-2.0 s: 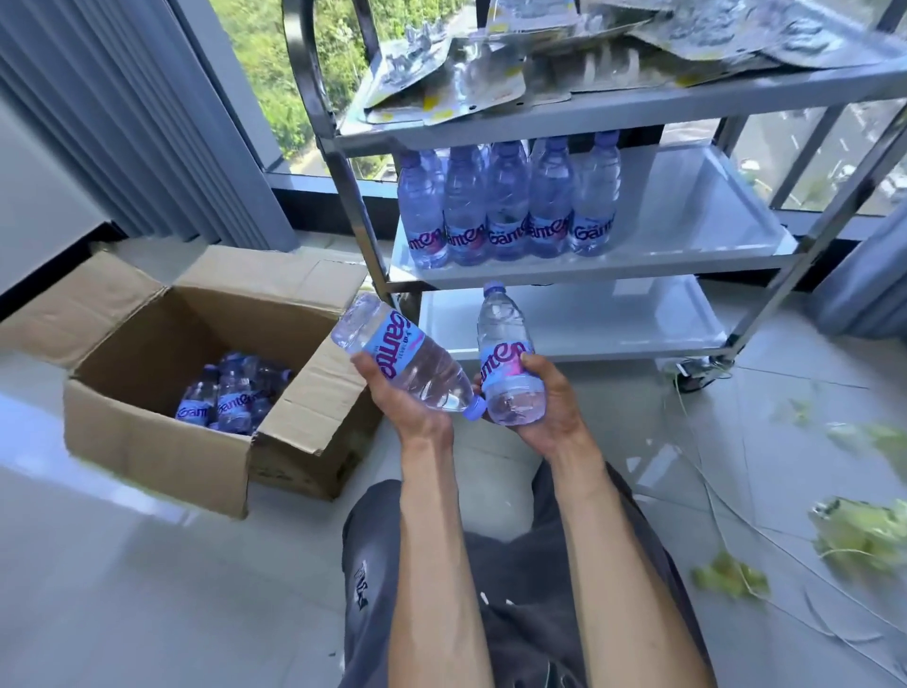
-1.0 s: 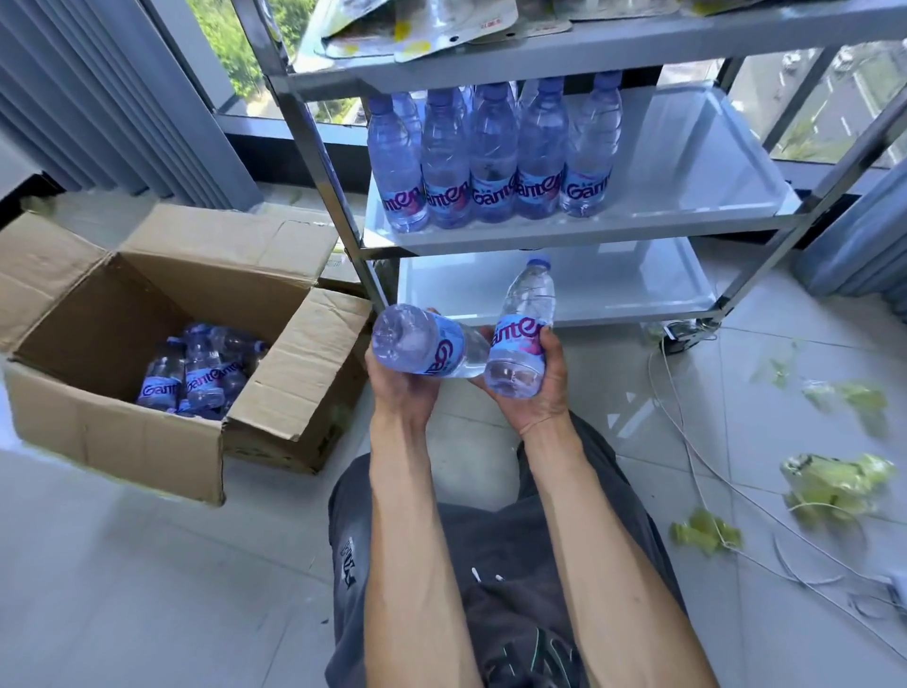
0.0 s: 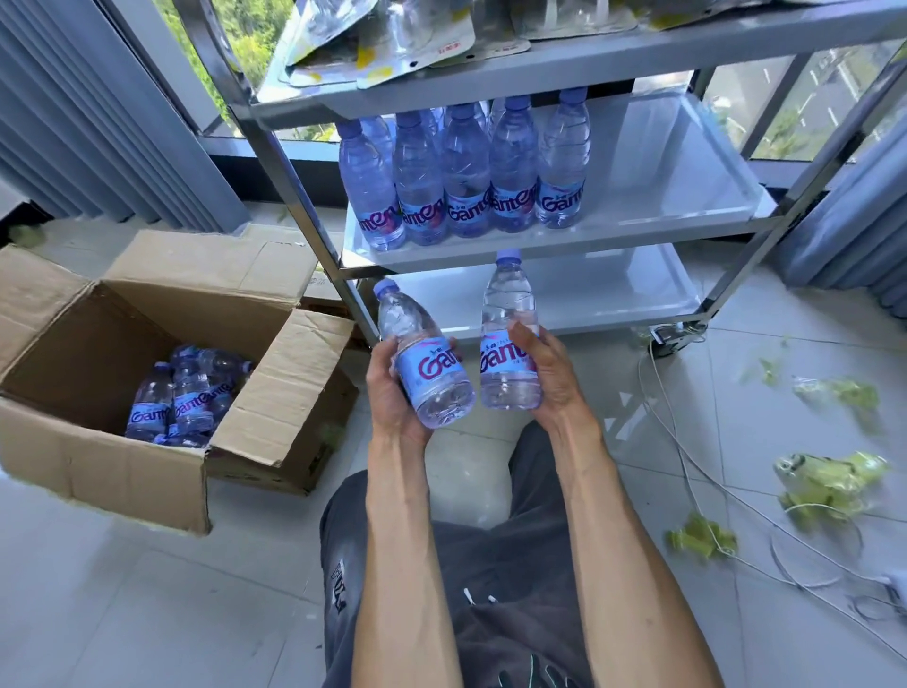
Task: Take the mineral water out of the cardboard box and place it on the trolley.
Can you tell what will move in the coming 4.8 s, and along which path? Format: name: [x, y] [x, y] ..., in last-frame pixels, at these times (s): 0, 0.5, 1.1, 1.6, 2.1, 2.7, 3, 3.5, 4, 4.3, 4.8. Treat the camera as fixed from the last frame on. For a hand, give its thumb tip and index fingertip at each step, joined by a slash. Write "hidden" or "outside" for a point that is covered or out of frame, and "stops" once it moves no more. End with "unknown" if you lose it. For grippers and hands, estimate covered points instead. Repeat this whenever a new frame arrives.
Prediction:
Ganten water bottle: [422, 357] [504, 302] [544, 207] [534, 222] [507, 212] [504, 236] [497, 236] [496, 241] [502, 223] [513, 201] [567, 171]
Ganten water bottle: [509, 332] [563, 292] [630, 150] [618, 152] [618, 152] [618, 152] [618, 152] [617, 143] [572, 155] [561, 155] hidden
Ganten water bottle: [563, 160] [563, 160] [563, 160] [563, 160] [566, 152] [559, 146] [559, 142] [557, 124] [557, 124] hidden hidden
left hand: [415, 336]/[441, 338] [523, 291]/[511, 297] [567, 220]/[527, 199] [554, 236]/[516, 213] [529, 227]/[493, 205] [522, 245]/[494, 224] [515, 245]/[487, 225] [513, 250]/[483, 229] [522, 235]/[482, 213] [532, 218]/[501, 189] [508, 205]/[506, 194]
right hand: [501, 332]/[491, 331] [550, 286]/[561, 287] [614, 173]/[648, 135] [579, 193]/[595, 181] [553, 203]/[571, 187] [556, 186]/[579, 162] [561, 178]/[581, 153] [595, 177]/[625, 169] [553, 198]/[580, 168] [563, 208]/[581, 178] [539, 216]/[569, 189]

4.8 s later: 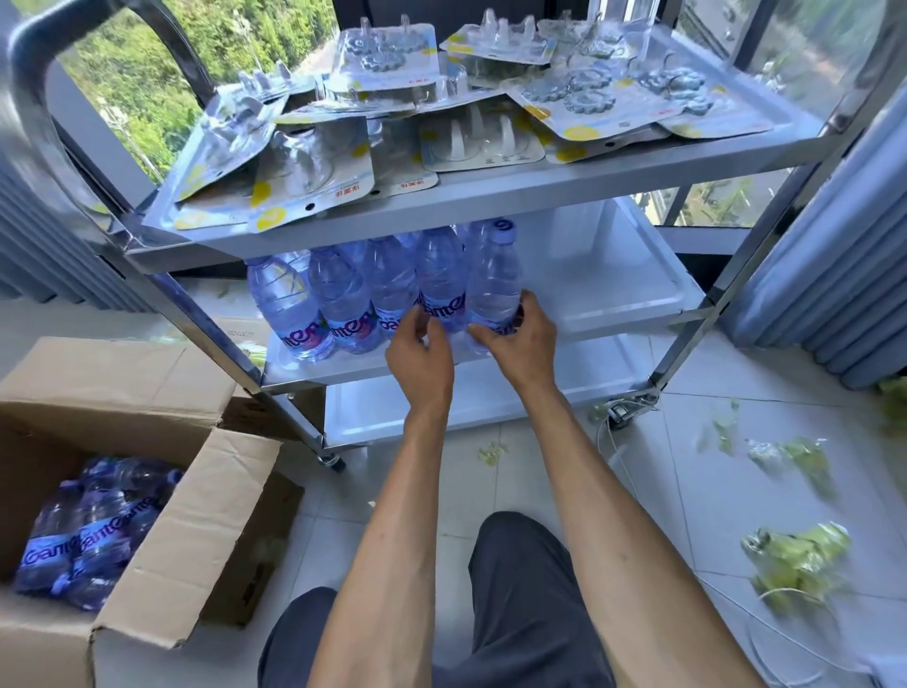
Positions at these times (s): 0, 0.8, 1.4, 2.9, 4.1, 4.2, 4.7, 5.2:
Ganten water bottle: [495, 284] [492, 268] [493, 267] [492, 270] [488, 262] [487, 261] [483, 254] [483, 249]
left hand: [435, 322]/[434, 308] [448, 360]/[433, 320] [450, 361]/[435, 324] [454, 354]/[436, 325] [431, 389]/[424, 356] stops
right hand: [469, 331]/[499, 300] [472, 305]/[499, 272] [474, 317]/[500, 280] [535, 239]/[517, 241] [430, 310]/[517, 276] [430, 310]/[517, 278] [429, 296]/[520, 270] [433, 286]/[524, 261]

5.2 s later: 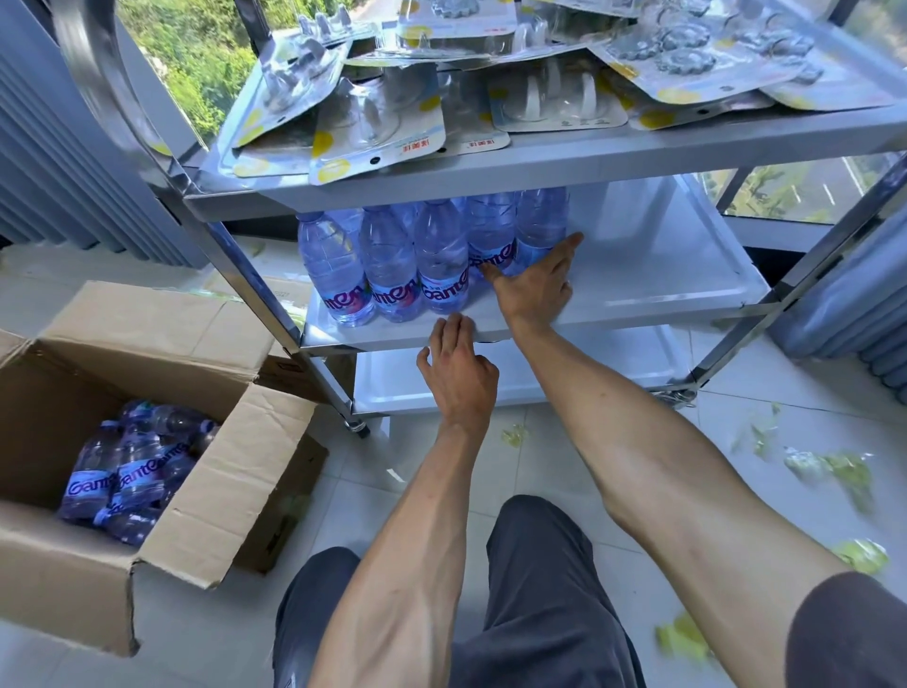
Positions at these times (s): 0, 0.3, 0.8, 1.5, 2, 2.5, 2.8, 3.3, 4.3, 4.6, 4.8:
Ganten water bottle: hidden hidden hidden hidden hidden hidden [91, 523] [124, 523] [162, 487] [102, 450] [87, 451]
Ganten water bottle: hidden hidden hidden hidden hidden hidden [175, 443] [201, 434] [171, 439] [102, 408] [81, 414]
left hand: [468, 370]/[469, 332] [470, 370]/[469, 331] [468, 368]/[467, 329] [470, 368]/[467, 330] [440, 370]/[439, 336] [154, 450]/[154, 433] [139, 474]/[135, 486] [157, 512]/[133, 540] [136, 478]/[165, 507] [88, 444]/[107, 459] [74, 441]/[101, 441]
right hand: [482, 259]/[581, 239] [490, 256]/[585, 237] [525, 262]/[577, 239] [527, 256]/[572, 232] [512, 326]/[536, 293] [265, 385]/[253, 381] [189, 420]/[199, 412] [218, 444]/[231, 431] [172, 440]/[184, 445] [129, 410]/[139, 406] [125, 416]/[127, 416]

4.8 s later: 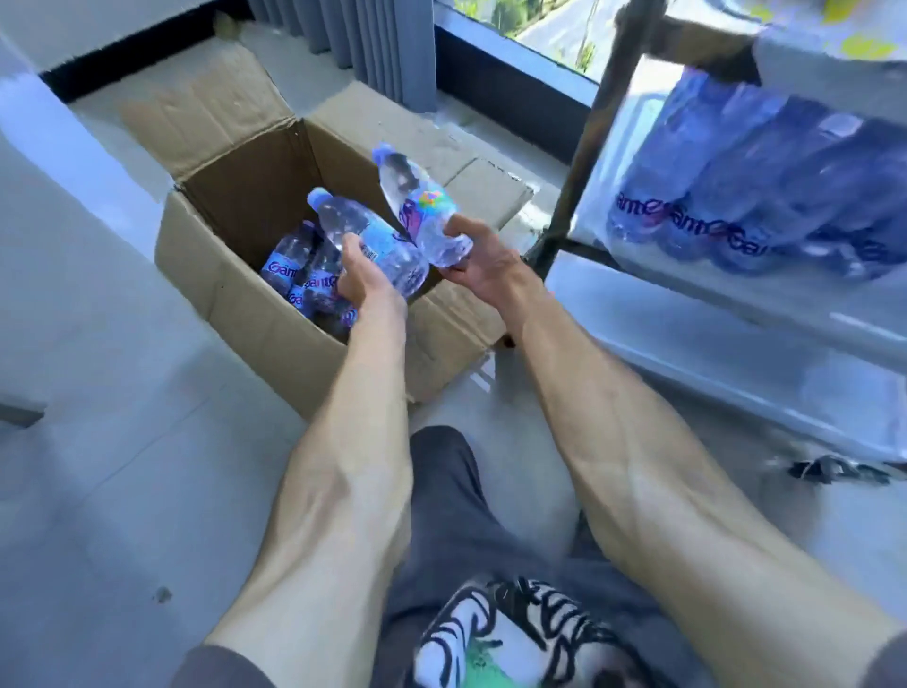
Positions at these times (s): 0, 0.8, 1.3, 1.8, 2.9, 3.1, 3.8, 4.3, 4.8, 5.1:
Ganten water bottle: [368, 243] [681, 411] [686, 371] [770, 327] [904, 230] [881, 235] [856, 237] stops
Ganten water bottle: [421, 207] [796, 445] [794, 382] [856, 393] outside outside outside stops
left hand: [360, 228]/[375, 239] [719, 393]/[709, 361] [713, 367]/[700, 360] [787, 364]/[741, 318] outside/[887, 219] [867, 287]/[833, 256] [730, 281]/[728, 276] [501, 266]/[502, 252] [341, 259]/[334, 253] [336, 271]/[308, 264]
right hand: [439, 228]/[432, 228] [831, 484]/[752, 430] [788, 409]/[724, 382] [819, 409]/[832, 384] [901, 283]/outside [870, 297]/outside [858, 360]/[900, 339] [613, 298]/[606, 279] [393, 247]/[385, 244] [376, 301]/[384, 299]

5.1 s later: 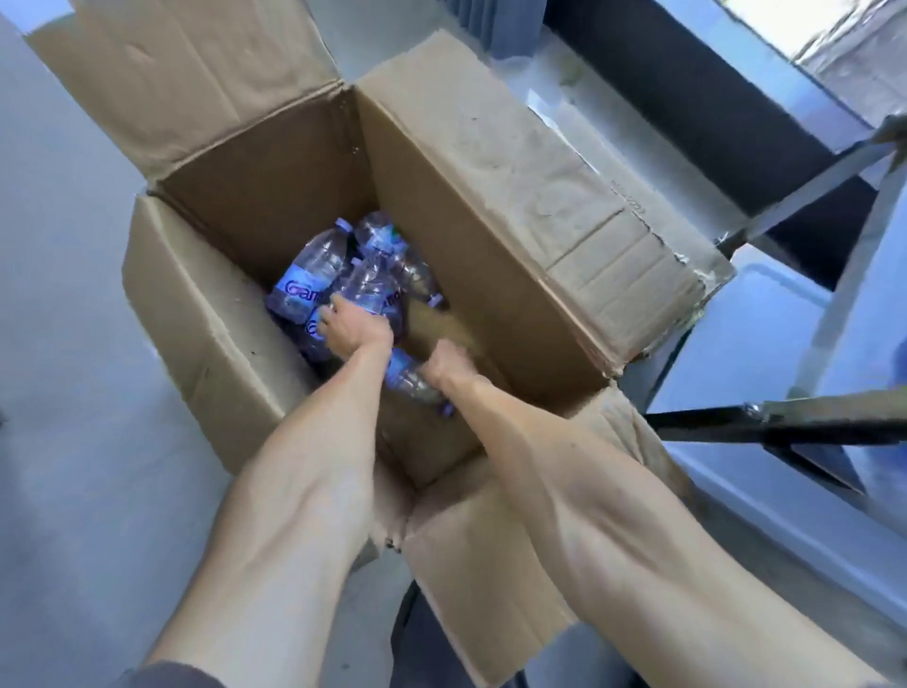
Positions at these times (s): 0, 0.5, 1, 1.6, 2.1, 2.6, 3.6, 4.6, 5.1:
Ganten water bottle: [367, 288] [363, 296] [378, 329] [482, 411] [689, 646] outside outside outside outside
Ganten water bottle: [411, 379] [410, 377] [426, 361] [610, 441] outside outside outside outside outside
left hand: [374, 318]/[337, 301] [360, 330]/[332, 298] [394, 359]/[352, 350] [504, 458]/[460, 445] unknown
right hand: [422, 369]/[433, 360] [405, 391]/[424, 361] [409, 361]/[460, 348] [594, 586]/[701, 517] outside outside outside outside outside

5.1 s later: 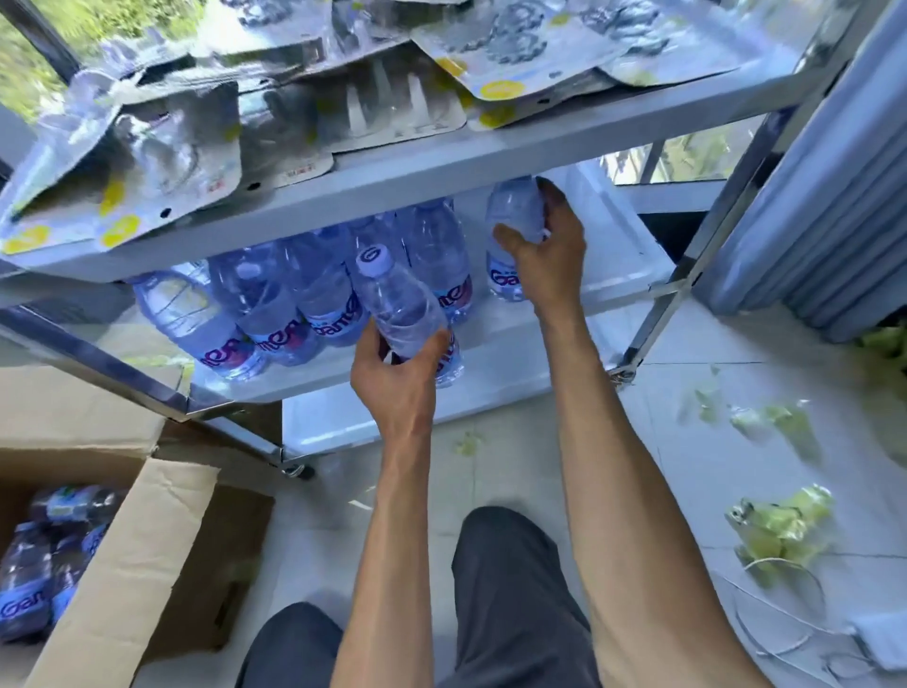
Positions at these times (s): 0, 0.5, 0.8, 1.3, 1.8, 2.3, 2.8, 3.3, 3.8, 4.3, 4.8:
Ganten water bottle: [411, 315] [409, 299] [449, 289] [491, 255] [490, 239] [489, 243] [491, 242] [494, 246] hidden hidden hidden
Ganten water bottle: [513, 238] [478, 222] [478, 222] [478, 222] hidden hidden hidden hidden hidden hidden hidden
left hand: [440, 331]/[405, 316] [439, 321]/[409, 301] [470, 323]/[446, 290] [427, 297]/[424, 296] [439, 340]/[443, 341] [441, 336]/[441, 335] [430, 327]/[427, 328] [287, 387]/[276, 385] outside/[5, 551] [18, 582]/[3, 598] [94, 591]/[55, 617]
right hand: [500, 231]/[536, 185] [506, 282]/[507, 253] [440, 359]/[456, 304] [477, 304]/[501, 265] [476, 288]/[493, 243] [526, 196]/[512, 205] [529, 234]/[498, 249] [451, 370]/[457, 350] [98, 475]/[82, 473] [71, 541]/[90, 515] [92, 551]/[113, 533]

